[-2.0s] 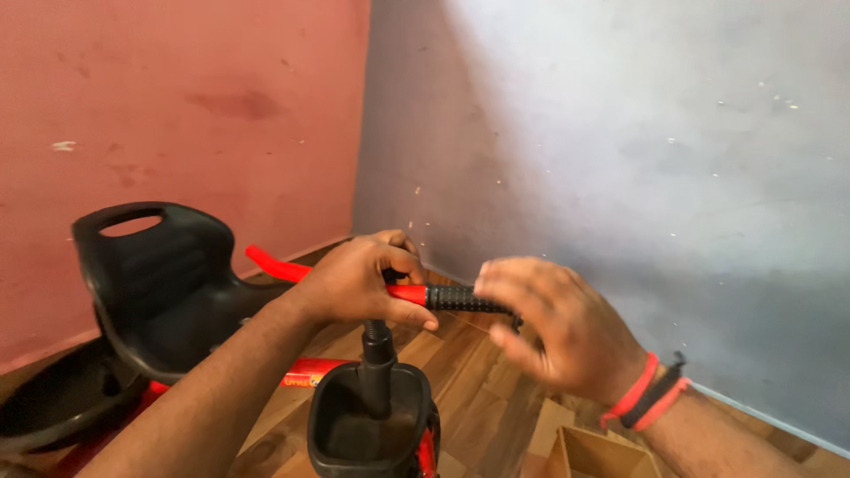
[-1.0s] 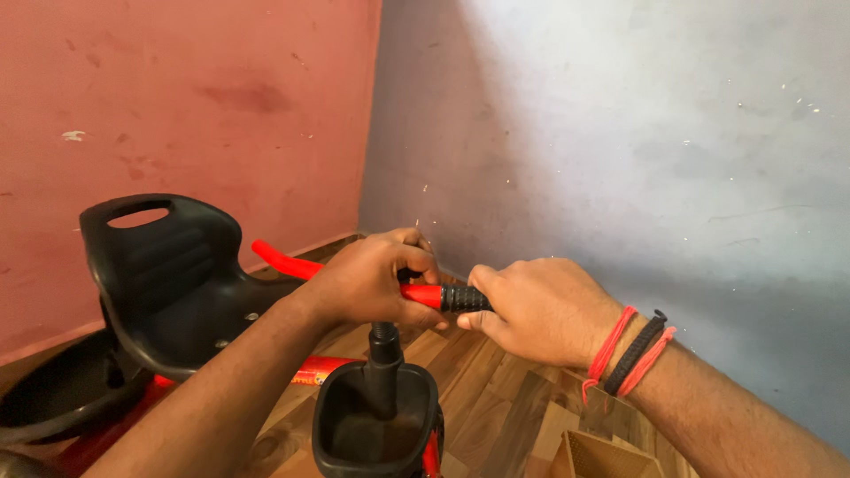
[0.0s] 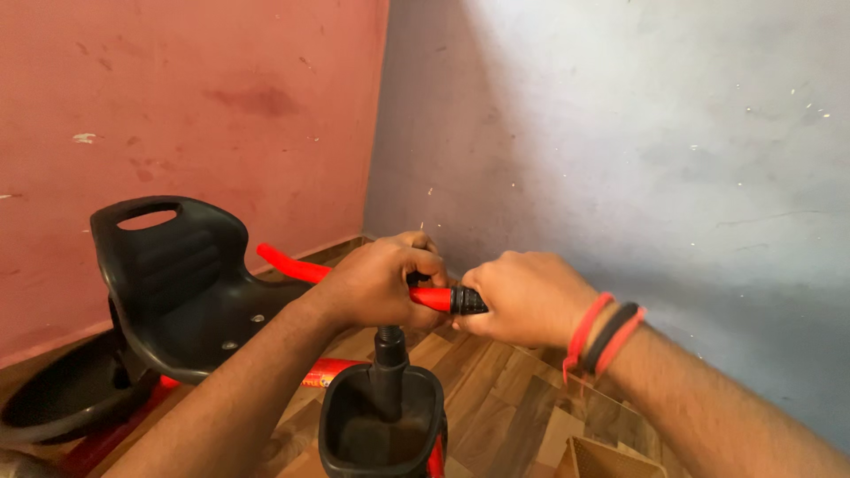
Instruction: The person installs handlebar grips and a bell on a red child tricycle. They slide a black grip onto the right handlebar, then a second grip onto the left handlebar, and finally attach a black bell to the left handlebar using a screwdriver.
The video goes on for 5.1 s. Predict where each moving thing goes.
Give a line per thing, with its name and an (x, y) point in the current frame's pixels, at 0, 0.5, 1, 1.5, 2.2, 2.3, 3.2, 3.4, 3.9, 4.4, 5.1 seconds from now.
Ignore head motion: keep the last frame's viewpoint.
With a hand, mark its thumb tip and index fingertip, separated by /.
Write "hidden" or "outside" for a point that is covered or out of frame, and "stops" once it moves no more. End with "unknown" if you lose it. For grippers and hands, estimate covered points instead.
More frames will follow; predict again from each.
black ribbed handlebar grip: (478, 301) (498, 305) (516, 303) (506, 301) (516, 293) (518, 295) (510, 298) (510, 298) (520, 298) (520, 306) (525, 307)
left hand: (437, 326)/(435, 294) (435, 323)/(432, 295) (443, 319)/(443, 292) (443, 320)/(439, 291) (454, 310)/(447, 284) (454, 309)/(446, 285) (448, 317)/(441, 291) (449, 315)/(442, 289) (443, 315)/(442, 290) (441, 322)/(437, 295) (448, 323)/(439, 293)
right hand: (461, 326)/(488, 317) (509, 353)/(514, 283) (547, 263)/(531, 329) (559, 294)/(535, 264) (552, 260)/(537, 316) (553, 266)/(544, 324) (512, 341)/(531, 281) (524, 306)/(529, 281) (542, 259)/(528, 303) (546, 338)/(554, 287) (561, 274)/(552, 337)

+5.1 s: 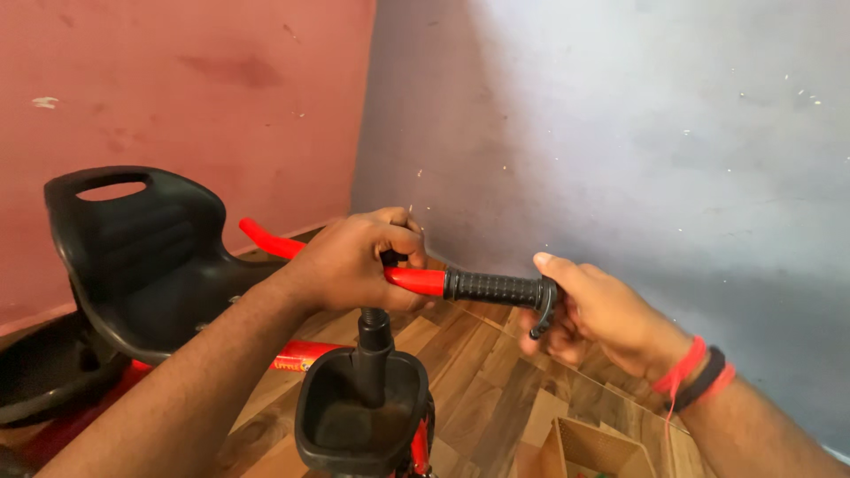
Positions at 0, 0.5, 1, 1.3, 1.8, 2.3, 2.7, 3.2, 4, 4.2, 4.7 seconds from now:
red and black child tricycle: (312, 357) (303, 358) (303, 359) (302, 360) (300, 359) (301, 358) (298, 358) (303, 358) (318, 357) (323, 357) (342, 359)
black ribbed handlebar grip: (499, 289) (492, 297) (508, 293) (510, 290) (508, 291) (524, 290) (516, 289) (520, 289) (528, 289) (524, 283) (521, 287)
right hand: (538, 256)/(527, 321) (512, 337)/(527, 278) (551, 266)/(555, 333) (549, 258)/(539, 314) (531, 316)/(537, 272) (566, 270)/(530, 305) (547, 357)/(541, 281) (568, 271)/(550, 298) (553, 323)/(565, 268) (555, 288)/(556, 277) (573, 260)/(543, 306)

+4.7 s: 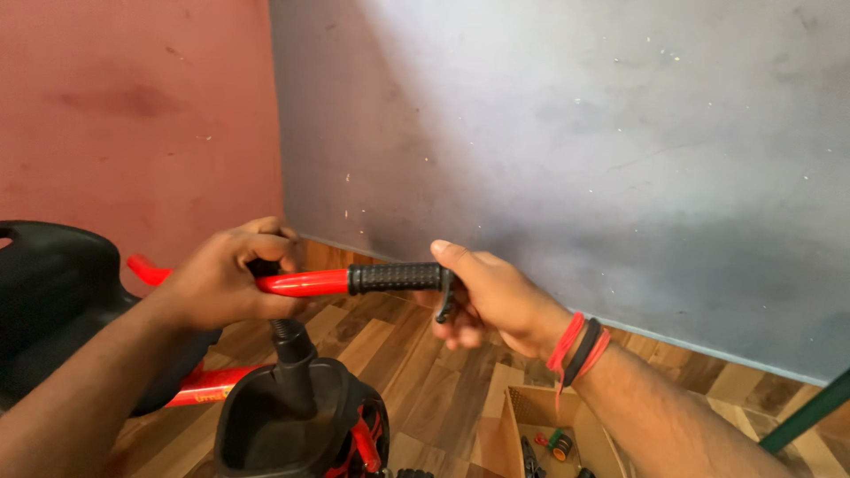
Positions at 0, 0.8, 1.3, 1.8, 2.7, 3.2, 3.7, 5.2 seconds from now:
red and black child tricycle: (232, 385) (234, 390) (235, 389) (255, 392) (254, 387) (257, 392) (258, 388) (323, 420)
black ribbed handlebar grip: (400, 278) (405, 277) (410, 272) (402, 273) (410, 297) (396, 293) (450, 339) (477, 431)
left hand: (303, 310)/(280, 291) (292, 307)/(283, 287) (290, 299)/(286, 278) (319, 279)/(311, 262) (295, 285)/(293, 266) (298, 288)/(297, 268) (304, 287)/(295, 270) (472, 461)/(469, 406)
right hand: (440, 243)/(426, 291) (437, 242)/(426, 278) (424, 293)/(422, 230) (415, 292)/(415, 250) (404, 308)/(409, 225) (400, 333)/(362, 303) (470, 311)/(424, 304) (478, 447)/(483, 411)

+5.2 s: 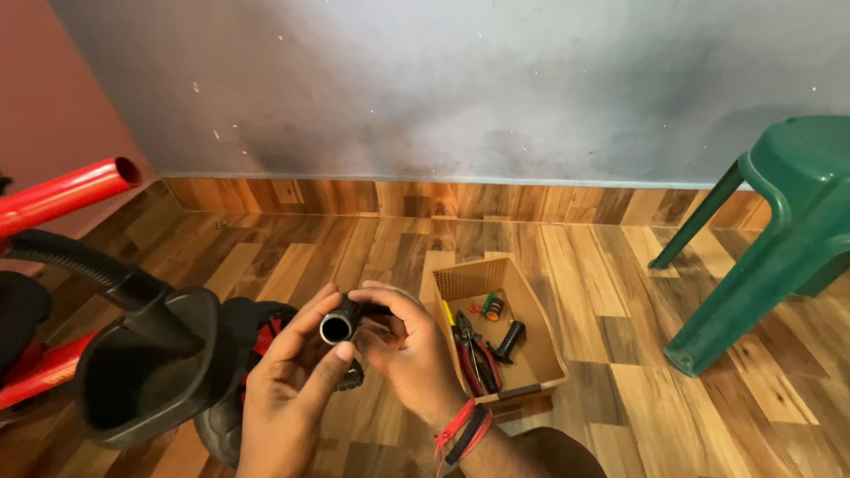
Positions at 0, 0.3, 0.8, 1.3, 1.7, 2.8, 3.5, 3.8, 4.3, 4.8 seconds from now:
black ribbed handlebar grip: (345, 320) (352, 336) (353, 359) (363, 352) (386, 341) hidden (464, 352) stops
left hand: (341, 350)/(333, 298) (340, 360)/(341, 322) (322, 377)/(324, 371) (317, 365)/(331, 342) (374, 337)/(371, 320) (439, 325)/(442, 327) (409, 368)/(402, 333) (373, 387)/(357, 339) (229, 424)/(190, 353) outside
right hand: (353, 334)/(354, 299) (370, 343)/(370, 307) (415, 357)/(423, 318) (406, 364)/(410, 331) (407, 375)/(413, 342) (432, 345)/(452, 315) (415, 374)/(406, 328) (363, 401)/(362, 344) (184, 445)/(176, 377) outside

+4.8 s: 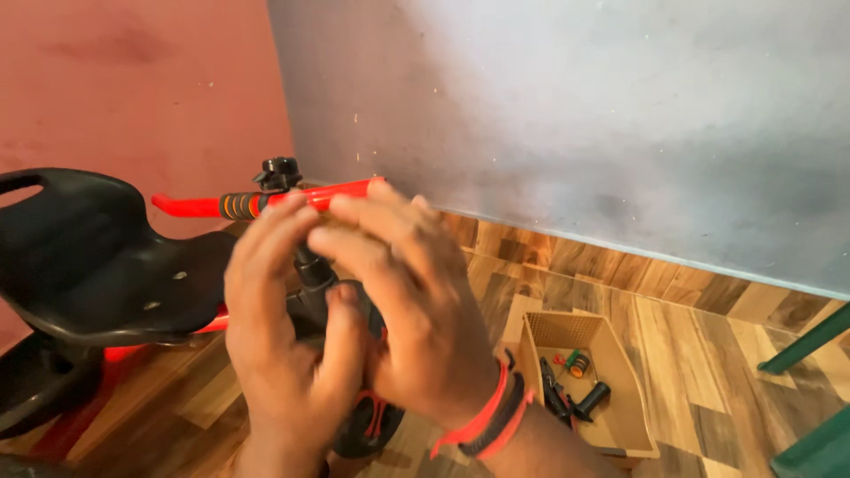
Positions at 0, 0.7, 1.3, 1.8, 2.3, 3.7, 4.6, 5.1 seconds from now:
red and black child tricycle: (216, 321) (230, 320) (233, 314) (285, 309) (279, 310) stops
black bicycle bell: (279, 174) (279, 174) (279, 174) (279, 174) (279, 174) (286, 168) (277, 154) (286, 154)
left hand: (341, 288)/(301, 220) (349, 217)/(342, 172) (326, 222)/(334, 153) (288, 197)/(269, 191) (272, 199)/(277, 199) (304, 153)/(318, 186) (316, 167)/(305, 159) (318, 155)/(329, 174)
right hand: (343, 287)/(326, 232) (367, 235)/(365, 170) (353, 214)/(359, 173) (352, 203)/(374, 174) (328, 211)/(358, 190) (310, 197)/(315, 159) (319, 215)/(348, 199) (328, 210)/(358, 200)

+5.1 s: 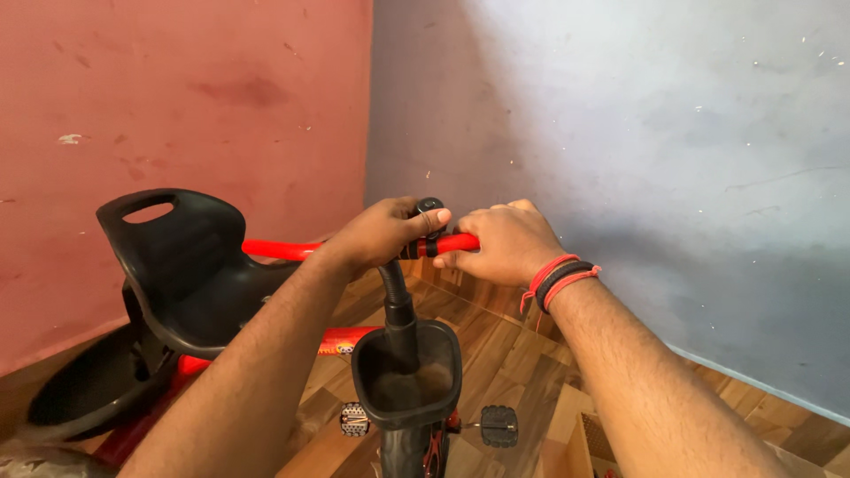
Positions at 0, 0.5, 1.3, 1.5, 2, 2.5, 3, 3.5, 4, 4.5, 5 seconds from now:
red and black child tricycle: (348, 341) (352, 341) (347, 339) (344, 341) (348, 341) (355, 357) (348, 345) (350, 347) (339, 347) (340, 363) (346, 352)
black bicycle bell: (429, 212) (431, 222) (424, 237) (425, 238) (435, 238) (441, 230) (435, 218) (435, 218) (434, 231) (444, 254) (441, 244)
left hand: (444, 212)/(443, 228) (426, 193)/(433, 226) (436, 244)/(440, 218) (422, 234)/(433, 219) (430, 223)/(439, 220) (433, 211)/(432, 225) (425, 187)/(419, 196) (449, 258)/(438, 196) (462, 252)/(435, 248) (478, 247)/(441, 267) (464, 243)/(428, 255)
right hand: (441, 263)/(466, 257) (442, 268)/(466, 254) (458, 255)/(459, 241) (460, 253)/(460, 243) (455, 257)/(461, 243) (456, 255)/(463, 237) (454, 257)/(461, 237) (459, 238)/(462, 232) (464, 230)/(465, 204) (469, 215)/(463, 212) (473, 209)/(459, 210)

